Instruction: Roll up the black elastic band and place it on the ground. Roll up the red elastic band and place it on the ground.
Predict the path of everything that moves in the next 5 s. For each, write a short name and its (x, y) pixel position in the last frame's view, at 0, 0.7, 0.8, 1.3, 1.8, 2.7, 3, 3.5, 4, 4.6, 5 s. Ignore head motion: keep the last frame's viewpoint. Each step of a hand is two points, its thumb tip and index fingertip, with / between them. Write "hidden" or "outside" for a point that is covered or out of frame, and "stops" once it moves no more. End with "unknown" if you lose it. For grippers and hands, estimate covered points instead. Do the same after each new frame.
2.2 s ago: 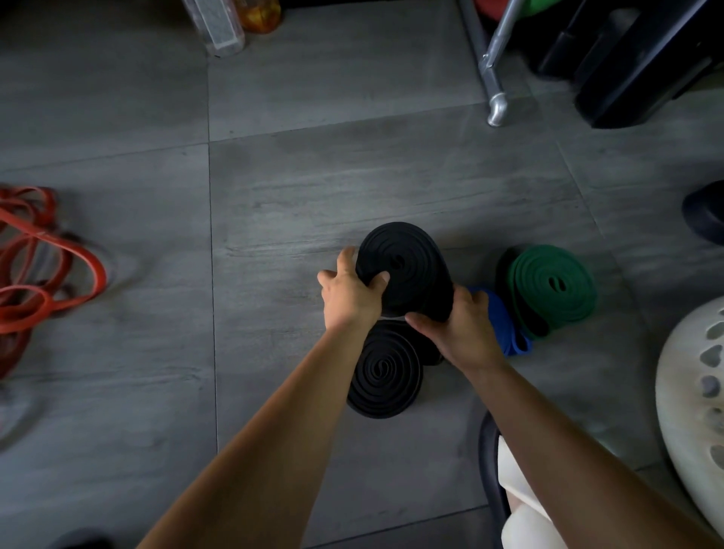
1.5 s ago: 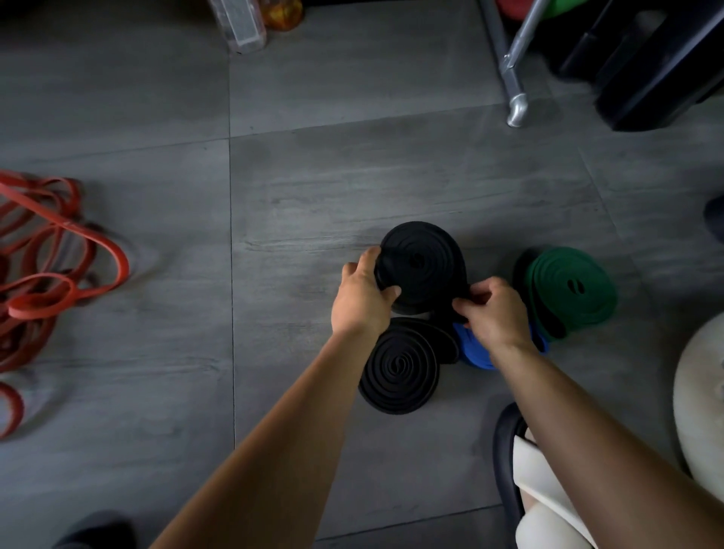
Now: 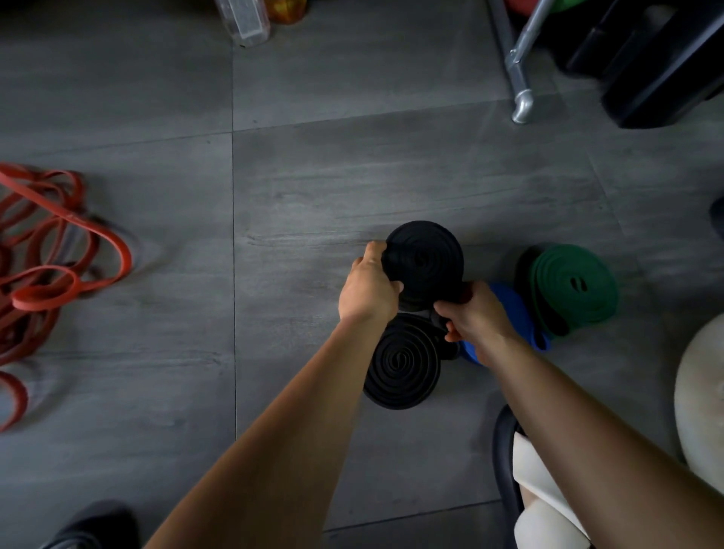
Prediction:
rolled black elastic band: (422, 263) (422, 263) (422, 263) (402, 285) stops
red elastic band: (70, 266) (70, 266) (70, 266) (70, 266) (78, 283) hidden hidden hidden hidden hidden hidden
left hand: (396, 280)/(384, 240) (394, 275)/(365, 237) (375, 276)/(346, 241) (68, 357)/(15, 324) (67, 325)/(80, 294) unknown
right hand: (435, 303)/(441, 301) (425, 315)/(461, 308) (429, 307)/(479, 279) (260, 318)/(285, 284) (194, 337)/(209, 310) unknown

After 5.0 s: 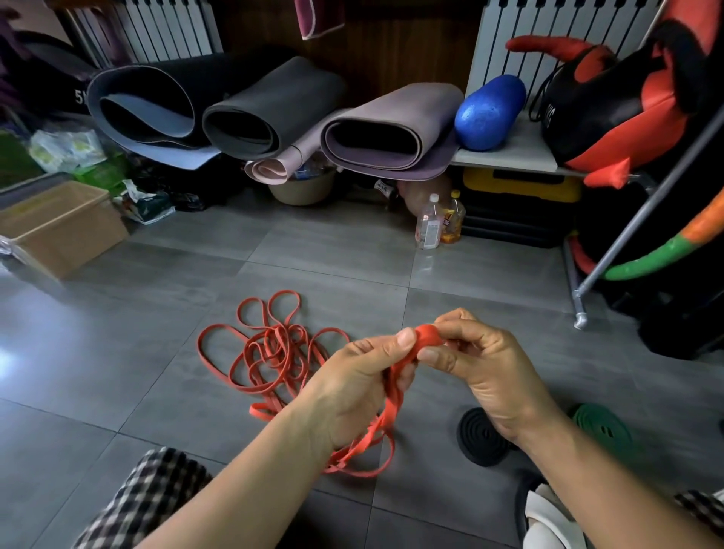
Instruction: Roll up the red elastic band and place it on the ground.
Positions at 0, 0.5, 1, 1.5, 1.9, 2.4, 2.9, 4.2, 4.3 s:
red elastic band: (422, 340) (434, 335) (430, 324) (444, 359) (450, 311) (427, 307) (438, 322) (481, 268) (460, 284)
left hand: (416, 330)/(423, 353) (424, 337)/(430, 353) (422, 308)/(460, 326) (447, 357)/(425, 376) (443, 334)/(442, 311) (430, 319)/(435, 301) (433, 345)/(430, 307) (473, 294)/(474, 266) (454, 300)/(461, 278)
right hand: (423, 366)/(412, 338) (419, 353)/(430, 343) (431, 345)/(442, 339) (415, 379)/(412, 359) (449, 317)/(440, 313) (435, 311)/(422, 290) (432, 331)/(429, 313) (495, 278)/(463, 270) (475, 293)/(441, 280)

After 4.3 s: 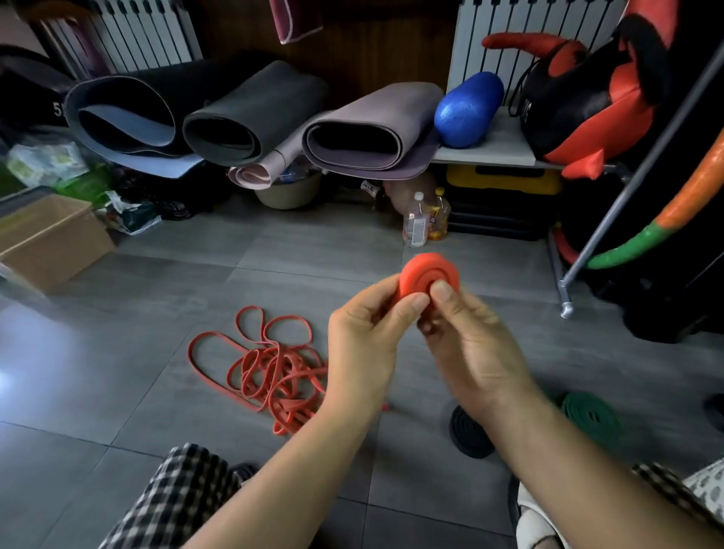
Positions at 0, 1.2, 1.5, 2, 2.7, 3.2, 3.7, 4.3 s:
red elastic band: (429, 280) (416, 316) (431, 310) (439, 282) (440, 311) (448, 342) (476, 280) (442, 330)
left hand: (426, 296)/(429, 274) (412, 315)/(413, 311) (416, 330)/(419, 299) (425, 305)/(422, 283) (418, 328)/(424, 305) (439, 335)/(444, 317) (448, 294)/(448, 260) (429, 320)/(436, 304)
right hand: (440, 288)/(412, 277) (423, 329)/(419, 286) (429, 320)/(425, 300) (446, 291)/(433, 285) (440, 305)/(434, 294) (438, 347)/(433, 328) (499, 279)/(475, 274) (429, 335)/(431, 323)

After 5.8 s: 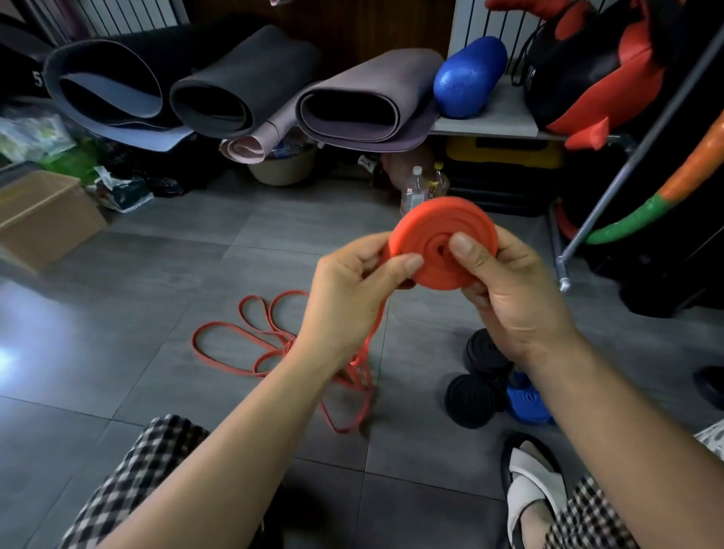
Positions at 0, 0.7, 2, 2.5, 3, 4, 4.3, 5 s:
red elastic band: (442, 242) (444, 265) (538, 327) (523, 355) (472, 358) (540, 309) (530, 318) (441, 346)
tangle of red elastic bands: (277, 343) (277, 343) (310, 355) (312, 332) (310, 403) (319, 370) (307, 346) (332, 401)
left hand: (418, 259)/(424, 238) (411, 281)/(419, 261) (353, 388)/(352, 385) (209, 132)/(208, 136) (253, 275)/(247, 256) (352, 391)/(349, 375) (312, 264)/(298, 264) (431, 363)/(429, 328)
right hand: (451, 240)/(440, 234) (454, 254)/(445, 256) (511, 299)/(512, 304) (487, 320)/(498, 333) (436, 331)/(448, 341) (540, 281)/(511, 272) (506, 278)/(511, 292) (406, 330)/(404, 325)

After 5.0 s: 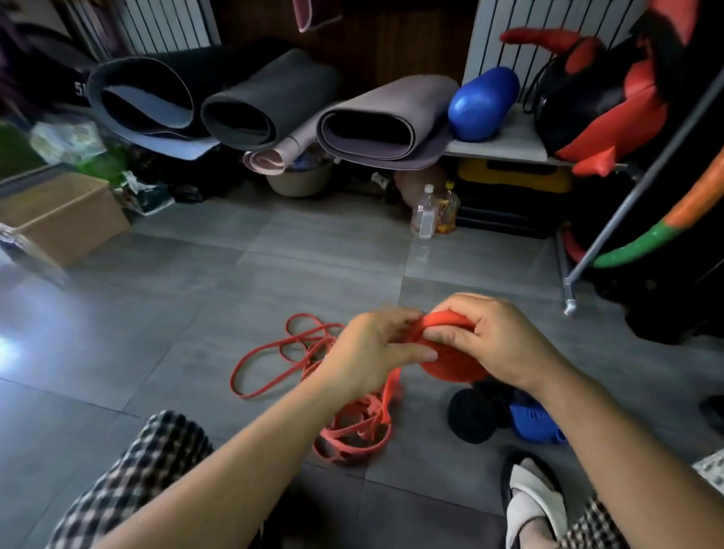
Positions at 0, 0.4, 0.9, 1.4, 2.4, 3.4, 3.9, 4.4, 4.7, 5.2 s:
red elastic band: (448, 346) (467, 318) (465, 291) (466, 261) (443, 260) (472, 325) (537, 324) (507, 389) (522, 370) (544, 363)
tangle of red elastic bands: (334, 402) (334, 402) (334, 402) (334, 402) (334, 402) (334, 402) (358, 385) (394, 351) (357, 352) (281, 336)
left hand: (438, 362)/(437, 330) (436, 321)/(432, 312) (434, 299)/(441, 287) (439, 277)/(444, 266) (425, 265)/(426, 259) (375, 355)/(372, 303) (382, 401)/(388, 383) (346, 309)/(353, 297) (302, 281)/(306, 269) (197, 261)/(209, 257)
right hand: (416, 329)/(415, 325) (446, 293)/(443, 288) (452, 260)/(452, 257) (472, 221)/(467, 225) (461, 225)/(464, 217) (452, 294)/(460, 309) (551, 290)/(520, 293) (465, 352)/(480, 363) (484, 329)/(500, 346) (503, 324)/(526, 343)

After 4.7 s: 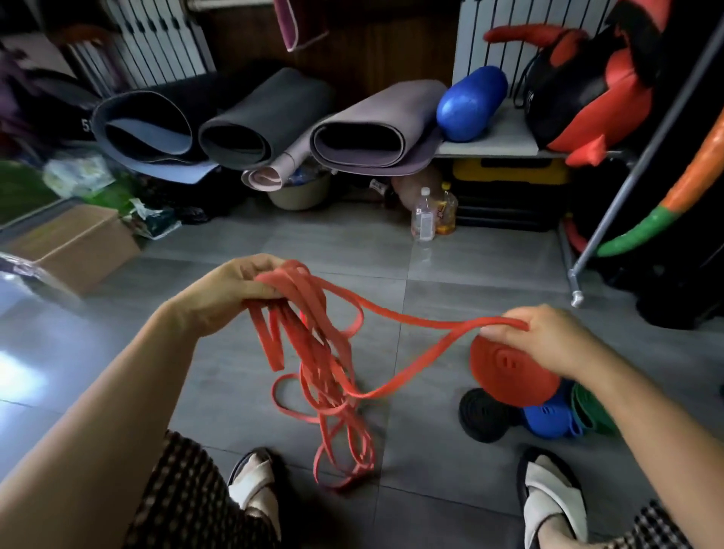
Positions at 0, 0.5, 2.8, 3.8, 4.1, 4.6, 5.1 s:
red elastic band: (514, 364) (536, 357) (530, 397) (483, 404) (478, 409) (472, 386) (470, 385)
tangle of red elastic bands: (317, 357) (275, 347) (345, 365) (311, 313) (299, 298) (324, 386) (372, 442)
left hand: (293, 293)/(297, 281) (197, 281)/(208, 276) (348, 352)/(351, 335) (305, 196)/(297, 204) (256, 140)/(259, 160) (192, 301)/(162, 291) (402, 466)/(396, 429)
right hand: (474, 327)/(492, 342) (494, 321)/(518, 338) (488, 369)/(506, 378) (440, 368)/(470, 376) (433, 378)/(460, 385) (429, 359)/(453, 364) (434, 356)/(445, 363)

